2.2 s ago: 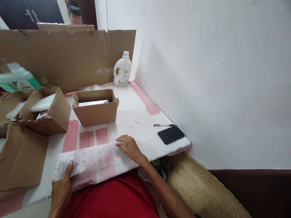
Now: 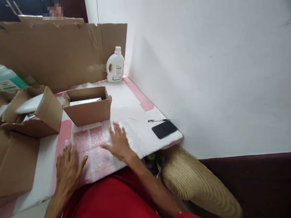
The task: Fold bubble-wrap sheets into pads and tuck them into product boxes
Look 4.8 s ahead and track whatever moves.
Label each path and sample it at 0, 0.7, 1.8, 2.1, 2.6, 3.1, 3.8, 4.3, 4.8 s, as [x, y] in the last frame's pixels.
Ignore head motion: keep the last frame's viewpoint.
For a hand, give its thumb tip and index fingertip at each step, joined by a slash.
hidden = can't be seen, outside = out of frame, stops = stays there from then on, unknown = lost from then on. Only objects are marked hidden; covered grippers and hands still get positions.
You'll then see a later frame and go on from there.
clear bubble-wrap sheet: [95, 151] [100, 153] [100, 157] [96, 149] [95, 149] [96, 149] [97, 145] [100, 149] [114, 137]
left hand: [84, 158]/[77, 144] [71, 156]/[61, 147] [66, 182]/[72, 171] [68, 167]/[66, 166] [66, 164]/[55, 155] [100, 162]/[96, 147] [72, 171]/[76, 162] [74, 171]/[83, 159] [113, 155]/[118, 143]
right hand: [99, 146]/[108, 127] [119, 139]/[126, 126] [136, 153]/[129, 149] [129, 140]/[130, 143] [127, 137]/[130, 134] [96, 163]/[99, 141] [116, 143]/[121, 128] [76, 167]/[81, 165] [115, 141]/[117, 149]

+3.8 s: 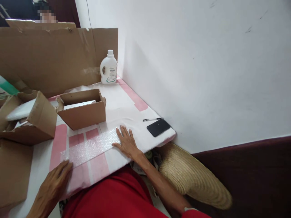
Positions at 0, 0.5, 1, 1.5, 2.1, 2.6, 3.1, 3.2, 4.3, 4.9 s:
clear bubble-wrap sheet: [93, 147] [97, 151] [110, 138] [110, 140] [111, 140] [110, 143] [115, 145] [116, 144] [119, 131] [82, 102]
left hand: [69, 176]/[72, 165] [70, 174]/[79, 161] [110, 155]/[114, 144] [114, 163]/[113, 148] [111, 166]/[114, 154] [97, 159]/[105, 153] [107, 145]/[114, 140] [109, 142]/[116, 134] [109, 130]/[110, 119] [78, 119]/[76, 109]
right hand: [112, 144]/[117, 128] [72, 171]/[78, 169] [111, 142]/[113, 149] [117, 140]/[118, 144] [99, 160]/[99, 143] [113, 147]/[112, 138] [116, 149]/[119, 153] [119, 143]/[123, 149] [126, 127]/[124, 127] [87, 103]/[86, 104]

